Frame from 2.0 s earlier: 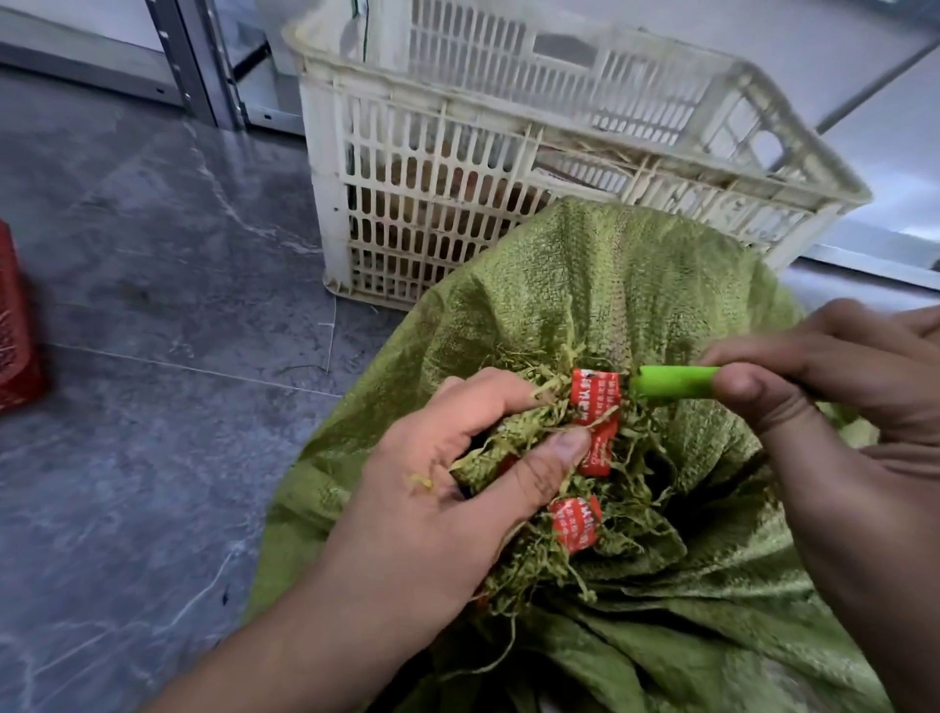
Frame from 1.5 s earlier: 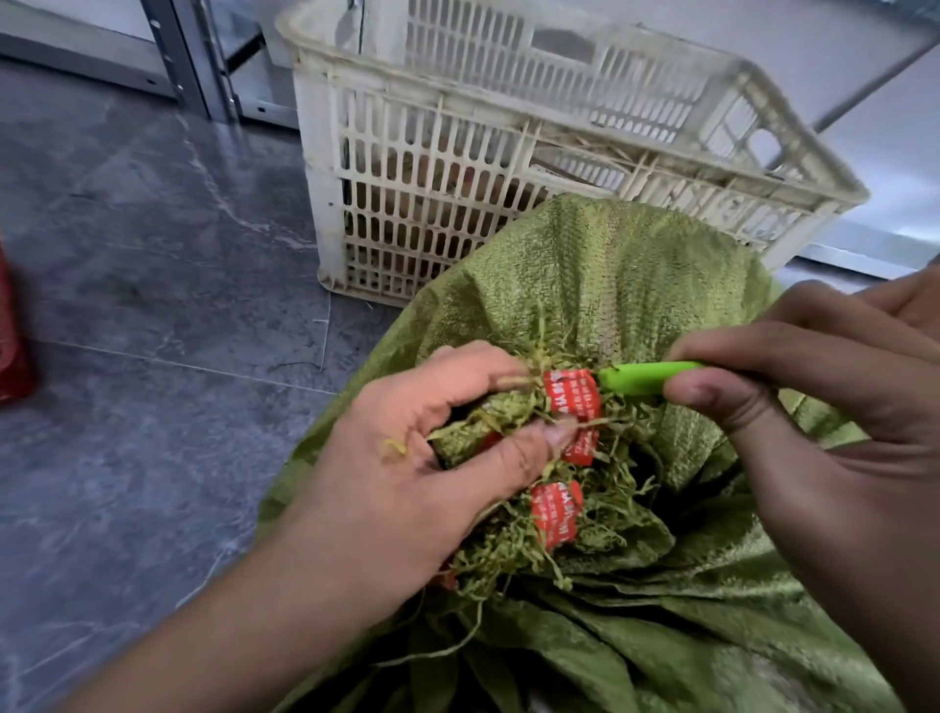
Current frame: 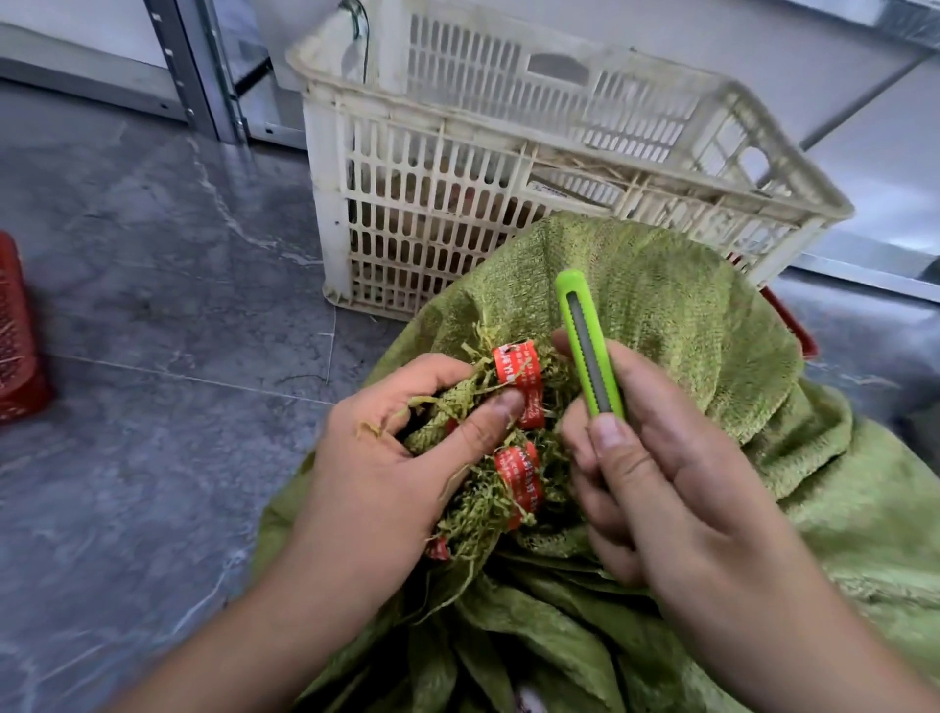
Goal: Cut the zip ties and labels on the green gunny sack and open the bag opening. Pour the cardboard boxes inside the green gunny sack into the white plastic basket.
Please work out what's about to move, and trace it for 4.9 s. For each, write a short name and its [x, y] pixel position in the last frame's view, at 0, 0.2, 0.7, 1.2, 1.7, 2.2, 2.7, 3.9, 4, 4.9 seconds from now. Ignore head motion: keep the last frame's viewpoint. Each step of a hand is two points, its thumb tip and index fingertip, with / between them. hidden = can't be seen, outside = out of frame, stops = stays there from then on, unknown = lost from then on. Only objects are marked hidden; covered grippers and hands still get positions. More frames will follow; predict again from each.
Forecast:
green woven gunny sack: [617, 485] [611, 499] [606, 488] [472, 537] [438, 537] [541, 447] [566, 386] hidden hidden hidden
green utility knife: [590, 350] [572, 364] [505, 407] [283, 421] [264, 513] hidden hidden hidden hidden hidden
left hand: [532, 409]/[512, 393] [531, 421]/[516, 385] [520, 372]/[530, 378] [285, 425]/[312, 448] [263, 540]/[253, 508] [442, 391]/[467, 383] [439, 366]/[430, 380] unknown
right hand: [582, 441]/[551, 337] [564, 455]/[535, 334] [551, 414]/[537, 407] [427, 502]/[459, 363] [411, 496]/[417, 393] [471, 472]/[497, 400] [435, 430]/[482, 389] unknown

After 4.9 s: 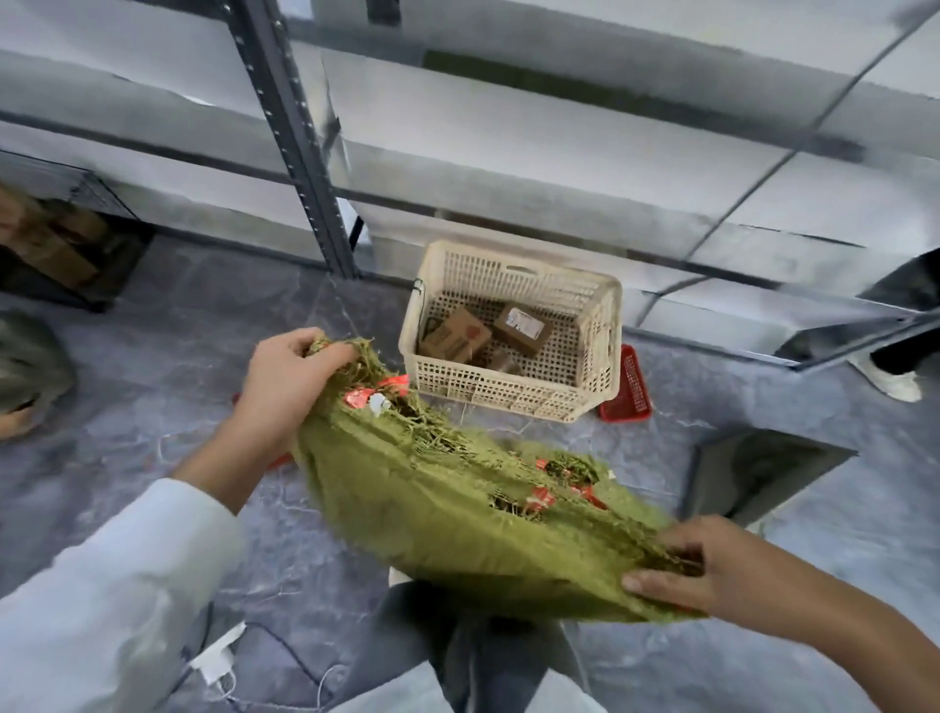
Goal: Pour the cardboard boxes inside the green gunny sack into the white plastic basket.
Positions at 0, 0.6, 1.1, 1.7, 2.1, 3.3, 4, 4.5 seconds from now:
green woven gunny sack: [477, 507] [521, 395] [601, 351] [540, 354] [544, 361] [553, 361] [546, 343] [537, 322]
left hand: [358, 346]/[327, 370] [550, 337]/[547, 333] [640, 265]/[603, 275] [540, 338]/[531, 298] [502, 323]/[503, 332] [498, 371]/[464, 354] [497, 271]/[490, 284] [523, 229]/[525, 233]
right hand: [619, 572]/[667, 588] [548, 433]/[583, 308] [565, 317]/[570, 308] [532, 297]/[533, 305] [512, 300]/[522, 278] [502, 371]/[503, 341] [503, 322]/[521, 307] [519, 285]/[530, 287]

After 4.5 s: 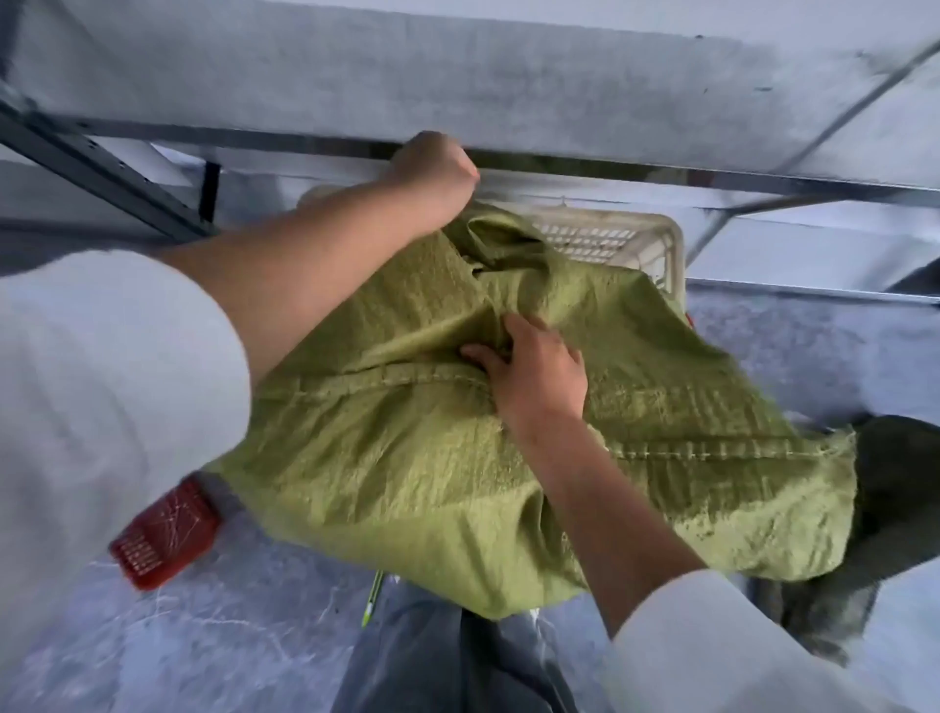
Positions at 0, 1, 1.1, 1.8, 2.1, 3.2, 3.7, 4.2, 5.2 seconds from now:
green woven gunny sack: [514, 419] [532, 379] [550, 353] [746, 217] [625, 383] hidden hidden hidden hidden
left hand: [460, 179]/[469, 183] [374, 275]/[357, 267] [354, 194]/[337, 180] unknown
right hand: [461, 341]/[493, 328] [780, 355]/[768, 340] [883, 298]/[866, 257] unknown

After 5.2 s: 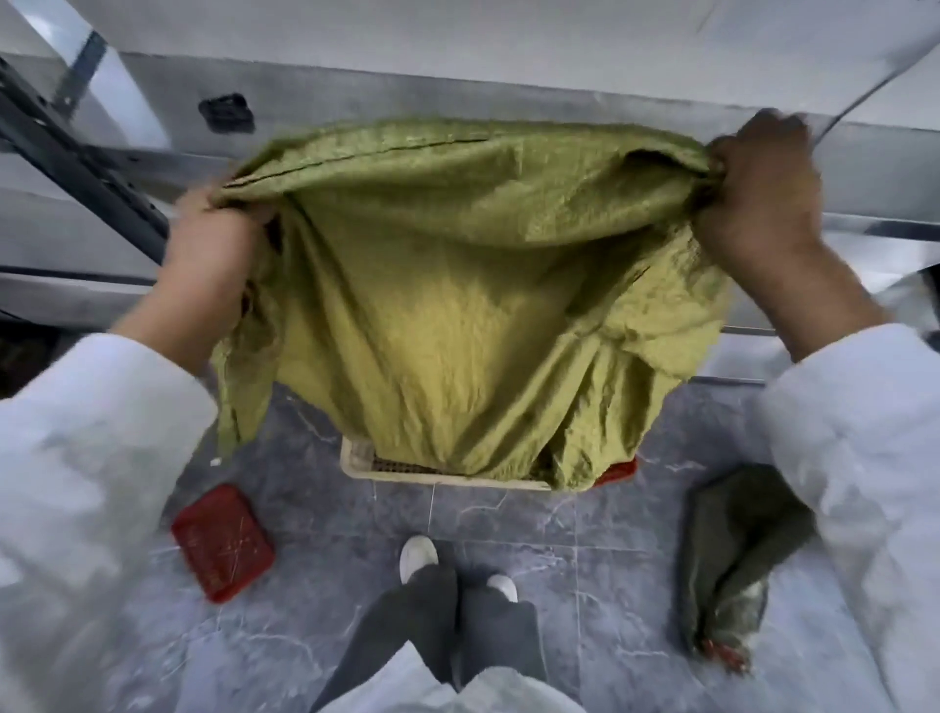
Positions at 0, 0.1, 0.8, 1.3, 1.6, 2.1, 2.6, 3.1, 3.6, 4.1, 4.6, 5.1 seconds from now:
green woven gunny sack: [477, 294] [474, 318] [510, 386] [528, 316] [511, 347] [500, 375] [485, 276] [579, 108] [550, 269] [666, 264] [678, 278] [649, 227]
left hand: [273, 195]/[276, 170] [291, 258]/[296, 234] [418, 340]/[422, 312] [422, 249]/[415, 244] [386, 344]/[378, 259] [372, 269]/[376, 252] [367, 170]/[373, 174] outside [459, 209]/[446, 177] [540, 449]/[458, 324] [508, 336]/[511, 320] [476, 255]/[494, 252]
right hand: [729, 184]/[720, 168] [676, 265]/[669, 228] [592, 326]/[570, 315] [672, 223]/[653, 211] [630, 342]/[641, 280] [647, 293]/[664, 289] [649, 203]/[679, 196] outside [661, 320]/[669, 238] [667, 194]/[679, 177] [714, 212]/[743, 180] [704, 189]/[746, 161]

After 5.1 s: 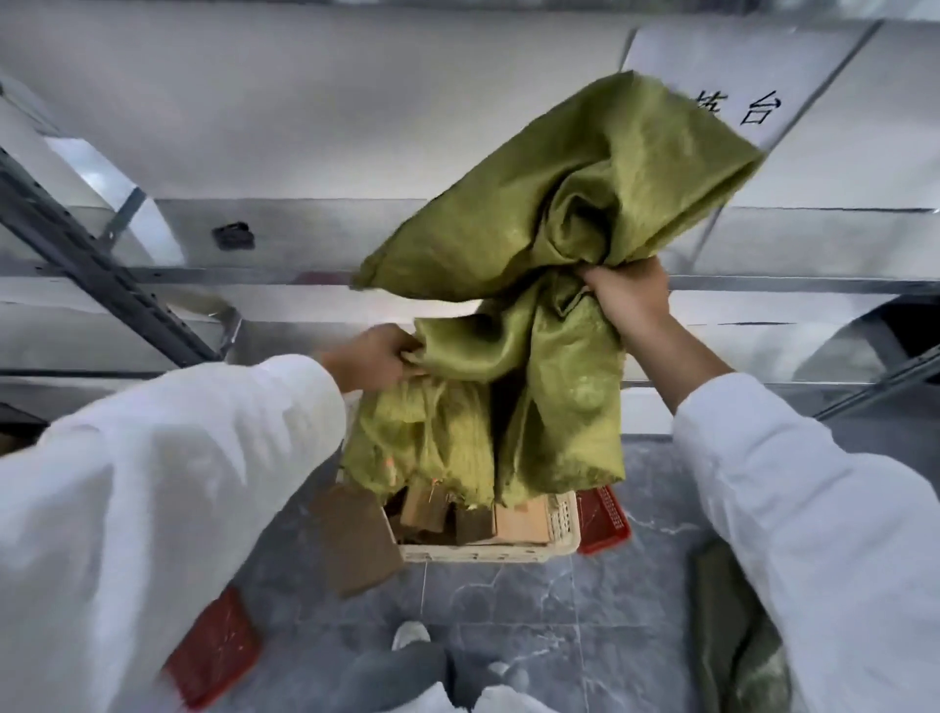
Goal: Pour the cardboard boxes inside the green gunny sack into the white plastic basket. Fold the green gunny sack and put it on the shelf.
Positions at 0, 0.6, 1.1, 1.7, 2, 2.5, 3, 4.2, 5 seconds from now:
green woven gunny sack: [536, 294] [508, 315] [540, 298] [513, 321] [532, 288] [682, 428] outside outside outside
left hand: [410, 325]/[421, 321] [395, 309]/[415, 294] [375, 316]/[378, 318] [375, 301]/[373, 250] [442, 160]/[384, 116] [275, 0]/[258, 10] outside/[8, 499] unknown
right hand: [566, 265]/[602, 243] [518, 303]/[552, 285] [554, 273]/[577, 259] [539, 261]/[566, 222] [566, 227]/[588, 134] outside outside outside outside

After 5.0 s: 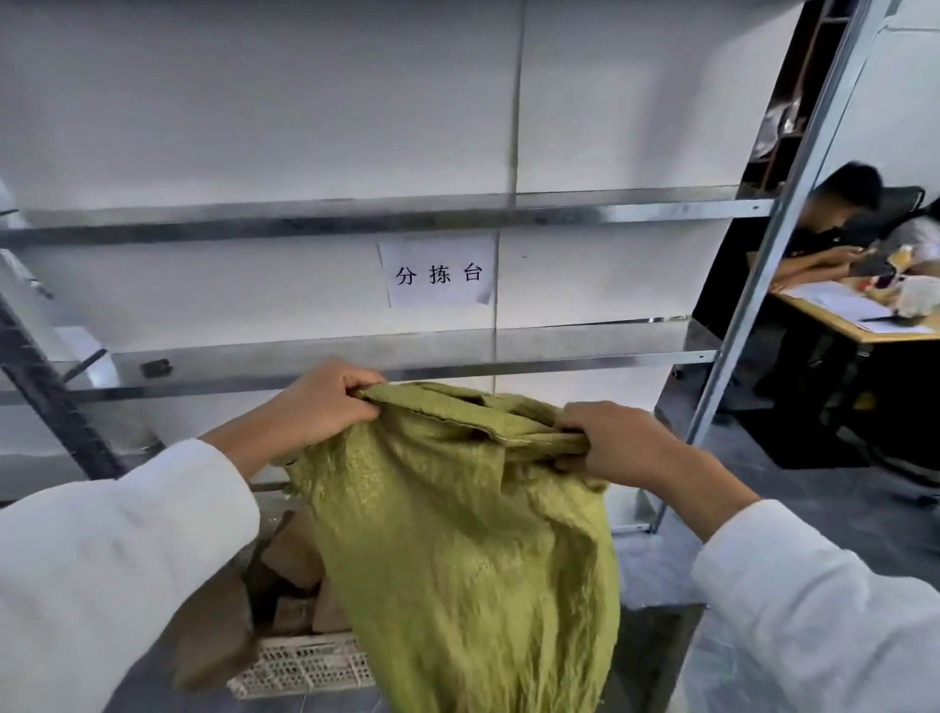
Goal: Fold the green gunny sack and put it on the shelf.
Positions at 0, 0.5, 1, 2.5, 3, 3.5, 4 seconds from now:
green woven gunny sack: [477, 544] [415, 536] [421, 492] [462, 536] [448, 559] [434, 579] [438, 532]
left hand: [370, 415]/[401, 411] [256, 398]/[272, 403] [248, 396]/[268, 398] [372, 426]/[380, 417] unknown
right hand: [547, 466]/[553, 438] [540, 464]/[540, 457] [549, 360]/[563, 334] [549, 340]/[501, 338] unknown

